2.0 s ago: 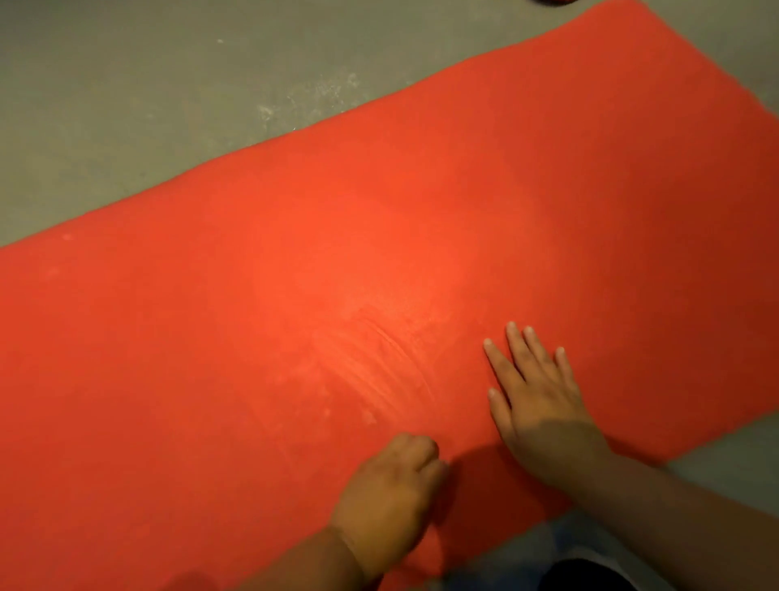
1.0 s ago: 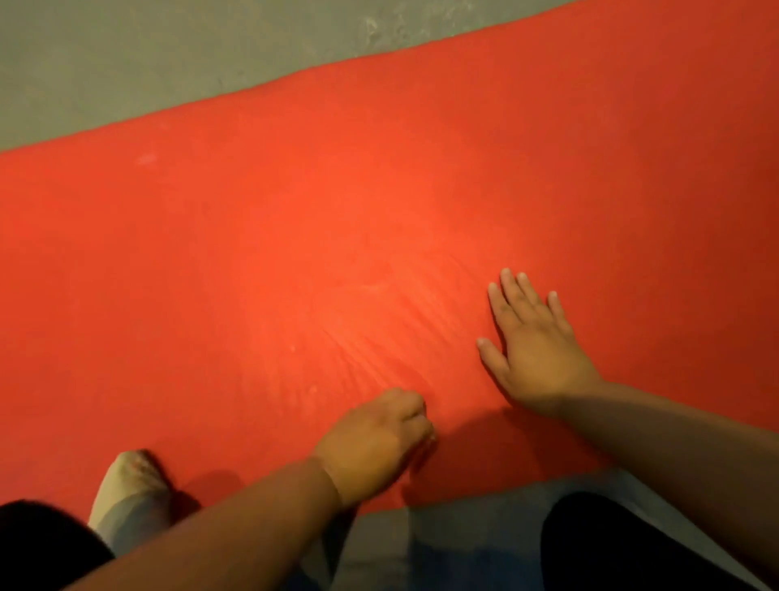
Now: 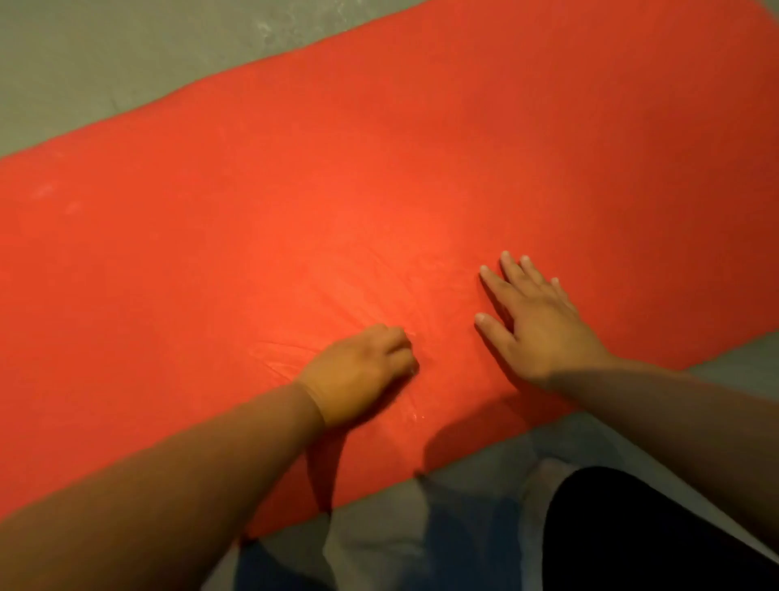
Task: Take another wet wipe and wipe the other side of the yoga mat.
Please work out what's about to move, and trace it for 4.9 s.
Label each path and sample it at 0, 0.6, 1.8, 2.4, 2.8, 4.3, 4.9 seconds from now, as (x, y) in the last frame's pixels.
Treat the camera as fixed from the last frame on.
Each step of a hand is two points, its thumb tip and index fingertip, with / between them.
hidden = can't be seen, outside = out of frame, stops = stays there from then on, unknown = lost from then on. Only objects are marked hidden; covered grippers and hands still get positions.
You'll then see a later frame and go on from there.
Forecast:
small crumpled white wet wipe: (382, 321) (407, 227) (524, 364) (467, 251) (452, 334) (359, 227) (285, 146)
left hand: (407, 370)/(400, 371) (405, 222)/(395, 223) (518, 355)/(504, 370) (466, 244)/(451, 247) (446, 330)/(435, 334) (353, 225)/(347, 228) (281, 141)/(272, 146)
right hand: (477, 314)/(482, 262) (498, 305)/(488, 264) (565, 291)/(568, 257) (576, 312)/(582, 274) (499, 283)/(499, 247) (455, 270)/(454, 233) (414, 263)/(418, 223)

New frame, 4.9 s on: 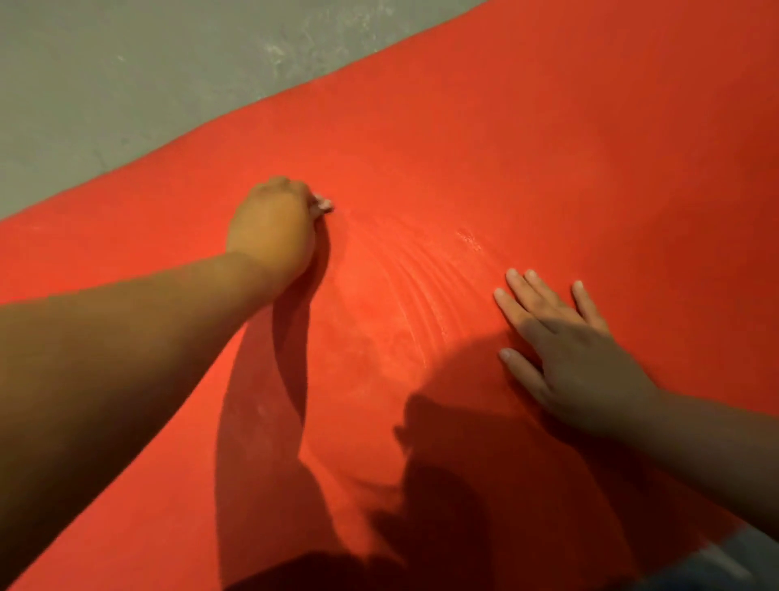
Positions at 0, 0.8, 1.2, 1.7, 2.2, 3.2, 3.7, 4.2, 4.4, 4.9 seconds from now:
small crumpled white wet wipe: (323, 205) (424, 357) (449, 469) (459, 493) (512, 427) (580, 265) (620, 391) (713, 343) (619, 439) (660, 452)
left hand: (318, 201)/(306, 204) (413, 356)/(400, 356) (441, 481)/(426, 477) (448, 499)/(433, 496) (506, 418)/(493, 410) (581, 268)/(560, 267) (622, 385)/(609, 382) (540, 471)/(583, 360) (538, 471)/(581, 361) (541, 465)/(583, 356)
right hand: (505, 352)/(497, 293) (524, 410)/(513, 334) (530, 460)/(526, 376) (572, 484)/(568, 400) (650, 432)/(656, 362) (750, 393)/(739, 339) (632, 397)/(611, 388) (726, 355)/(713, 351) (639, 444)/(615, 438) (681, 455)/(656, 449)

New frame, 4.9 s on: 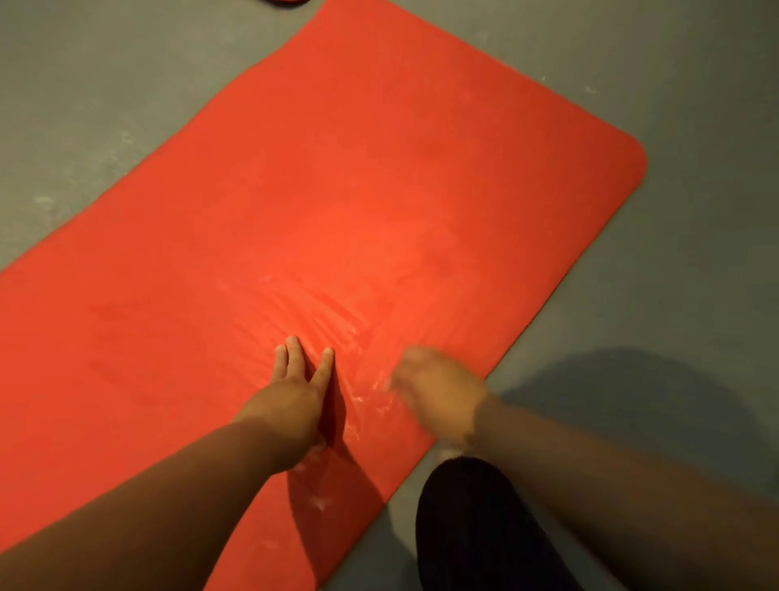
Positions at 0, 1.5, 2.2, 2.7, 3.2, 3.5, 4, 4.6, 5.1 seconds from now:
small crumpled white wet wipe: (391, 385) (476, 342) (441, 321) (368, 324) (317, 323) (358, 246) (334, 224) (239, 280) (207, 300)
left hand: (319, 433)/(325, 340) (316, 434)/(329, 338) (322, 438)/(329, 334) (258, 364)/(224, 296) (207, 353)/(164, 287) (191, 367)/(167, 285) (172, 362)/(164, 266) (168, 362)/(165, 265) (120, 362)/(123, 265)
right hand: (399, 381)/(394, 384) (477, 341)/(481, 351) (454, 328)/(447, 324) (377, 332)/(375, 332) (328, 331)/(323, 331) (356, 246)/(365, 249) (333, 222)/(344, 225) (246, 277)/(249, 277) (221, 314)/(214, 307)

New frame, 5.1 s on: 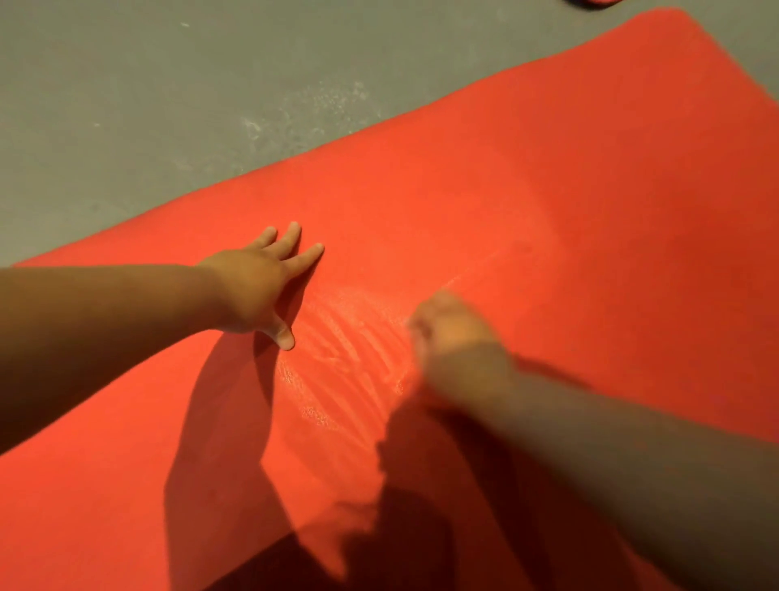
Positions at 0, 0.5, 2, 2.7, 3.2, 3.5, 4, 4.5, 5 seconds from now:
small crumpled white wet wipe: (410, 323) hidden (248, 312) (264, 274) (284, 226) (147, 282) (114, 248) (115, 237) (199, 262)
left hand: (291, 352)/(323, 239) (296, 350)/(310, 233) (192, 328)/(227, 211) (154, 326)/(159, 219) (139, 324)/(127, 219) (118, 324)/(86, 224) (119, 316)/(85, 243) (119, 317)/(90, 243) (137, 320)/(136, 245)
right hand: (419, 346)/(418, 336) (384, 350)/(379, 349) (255, 311)/(258, 319) (268, 265)/(275, 272) (286, 219)/(297, 231) (153, 279)/(167, 292) (119, 250)/(122, 254) (120, 236)/(122, 237) (196, 257)/(215, 265)

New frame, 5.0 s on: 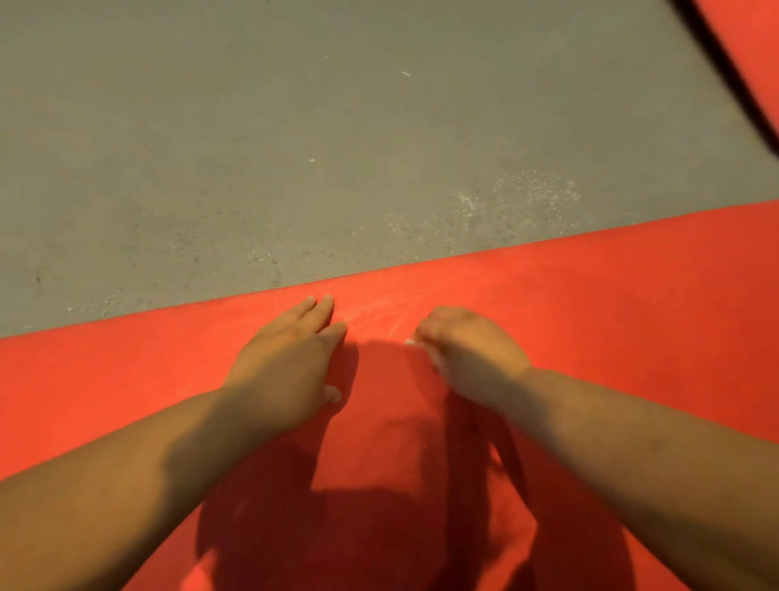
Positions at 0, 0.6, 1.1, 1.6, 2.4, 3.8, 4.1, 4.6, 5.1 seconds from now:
small crumpled white wet wipe: (413, 344) (557, 231) (560, 248) (558, 322) (564, 472) outside hidden hidden hidden
left hand: (354, 398)/(353, 311) (418, 404)/(432, 292) (416, 405)/(431, 295) (431, 404)/(420, 340) (415, 520)/(425, 437) outside unknown
right hand: (418, 342)/(423, 348) (556, 231)/(558, 237) (571, 252)/(567, 253) (571, 332)/(564, 332) (585, 487)/(578, 483) outside unknown

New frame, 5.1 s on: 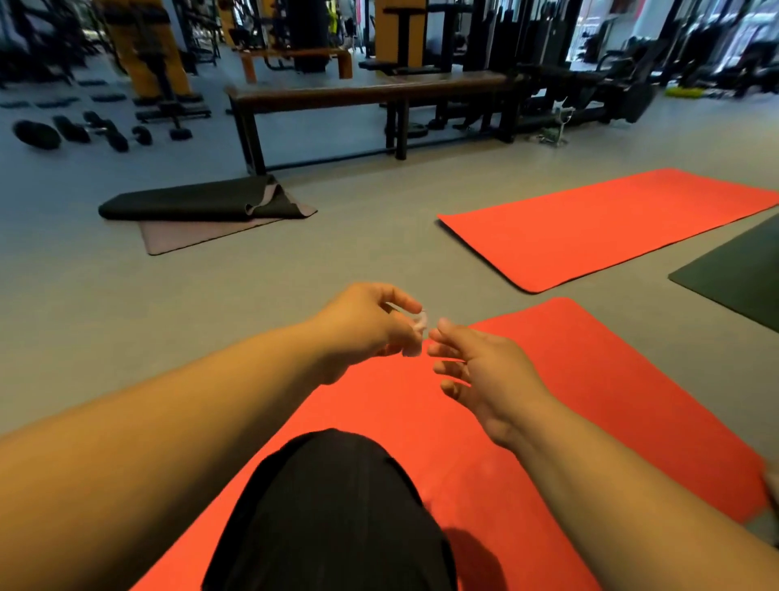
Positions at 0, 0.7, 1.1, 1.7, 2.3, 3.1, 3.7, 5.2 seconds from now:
small crumpled white wet wipe: (420, 324) (411, 322) (464, 327) (419, 365) (456, 331) (420, 384) (465, 353) (503, 383)
left hand: (414, 347)/(418, 319) (409, 320)/(403, 308) (433, 325)/(429, 322) (405, 390)/(398, 353) (402, 390)/(399, 354) (402, 391)/(399, 353) (400, 393)/(398, 355) (462, 438)/(445, 391)
right hand: (433, 325)/(424, 333) (419, 324)/(422, 313) (462, 326)/(468, 325) (423, 362)/(424, 363) (460, 330)/(458, 331) (426, 381)/(421, 383) (470, 352)/(466, 353) (508, 382)/(506, 383)

